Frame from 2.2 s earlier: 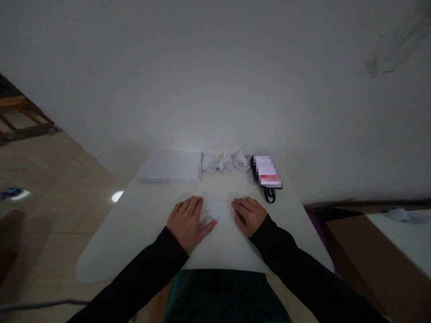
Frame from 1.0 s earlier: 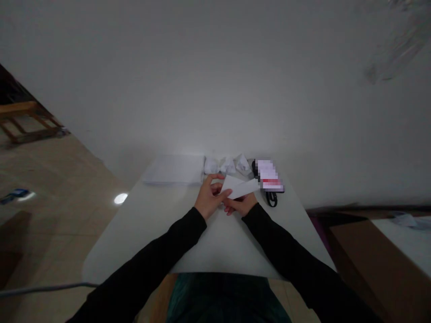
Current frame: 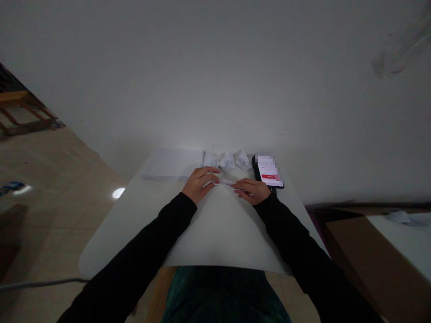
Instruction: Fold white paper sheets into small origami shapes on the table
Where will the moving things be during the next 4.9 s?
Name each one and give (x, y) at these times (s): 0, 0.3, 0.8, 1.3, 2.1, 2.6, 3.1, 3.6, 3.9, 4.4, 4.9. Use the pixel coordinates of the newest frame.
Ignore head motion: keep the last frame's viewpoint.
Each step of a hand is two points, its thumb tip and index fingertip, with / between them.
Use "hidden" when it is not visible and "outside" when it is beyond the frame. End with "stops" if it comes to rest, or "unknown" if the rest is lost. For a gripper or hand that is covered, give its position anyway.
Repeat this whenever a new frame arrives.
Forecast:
folded white paper sheet: (223, 184) (230, 175) (221, 178) (217, 176) (218, 178) (219, 176) (238, 182) (237, 185) (235, 184) (236, 182) (233, 179)
left hand: (217, 183)/(220, 184) (224, 183)/(224, 173) (225, 183)/(227, 179) (228, 186)/(229, 181) (232, 186)/(228, 181) (234, 188)/(233, 183) (221, 192)/(223, 183) (221, 188)/(222, 185) (221, 187)/(222, 182) (218, 183)/(217, 186) (211, 181)/(218, 180)
right hand: (237, 191)/(232, 189) (245, 183)/(238, 183) (234, 190)/(230, 189) (236, 185)/(239, 185) (235, 183)/(238, 181) (238, 182)/(239, 180) (249, 177)/(249, 179) (249, 178)/(249, 180) (248, 178)/(249, 180) (251, 174)/(262, 174) (246, 189)/(247, 178)

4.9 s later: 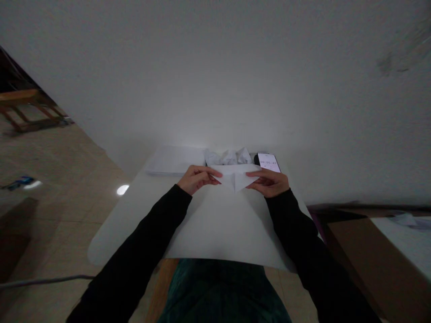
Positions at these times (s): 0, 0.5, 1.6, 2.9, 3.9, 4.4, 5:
folded white paper sheet: (235, 176) (242, 172) (220, 175) (230, 172) (233, 169) stops
left hand: (213, 178)/(220, 177) (228, 183)/(227, 183) (227, 176)/(235, 175) (220, 168)/(222, 170) (216, 166)/(217, 166) (217, 168)/(216, 165) (215, 165)/(216, 164)
right hand: (248, 186)/(249, 175) (253, 172)/(256, 172) (240, 179)/(232, 190) (242, 179)/(238, 182) (246, 177)/(244, 180) (247, 175)/(246, 175) (247, 176)/(244, 176)

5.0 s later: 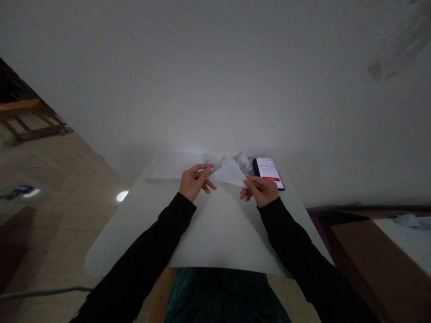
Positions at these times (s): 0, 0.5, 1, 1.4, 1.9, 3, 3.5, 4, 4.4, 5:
folded white paper sheet: (230, 174) (228, 177) (231, 174) (224, 178) (227, 181) (235, 182) (235, 178) (236, 185) (239, 180) (230, 190)
left hand: (213, 170)/(214, 169) (218, 179)/(217, 180) (216, 178)/(213, 156) (227, 186)/(223, 165) (226, 185)/(226, 168) (234, 181)/(237, 172) (235, 179)/(235, 170) (236, 186)/(239, 171) (225, 170)/(237, 174) (234, 187)/(231, 169)
right hand: (245, 181)/(243, 180) (245, 182)/(243, 180) (247, 181)/(246, 177) (234, 189)/(232, 188) (234, 192)/(232, 185) (237, 183)/(232, 177) (239, 180)/(235, 176) (245, 184)/(236, 171) (249, 181)/(241, 168) (237, 190)/(227, 181)

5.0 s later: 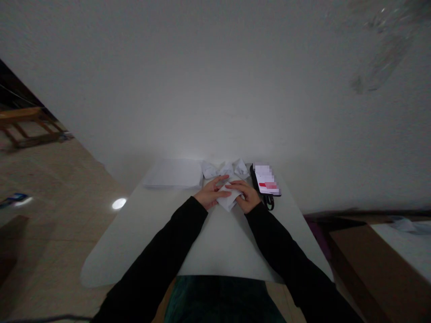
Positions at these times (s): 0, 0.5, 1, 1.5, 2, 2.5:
folded white paper sheet: (228, 196) (229, 200) (229, 202) (228, 186) (228, 187) (234, 185)
left hand: (232, 194)/(229, 176) (233, 191)/(236, 192) (236, 194)/(230, 176) (230, 186)/(223, 171) (227, 184)/(225, 184) (228, 184)/(231, 185)
right hand: (235, 196)/(225, 187) (239, 189)/(237, 181) (236, 187)/(237, 190) (240, 183)/(241, 185) (236, 185)/(237, 188) (237, 185)/(239, 184)

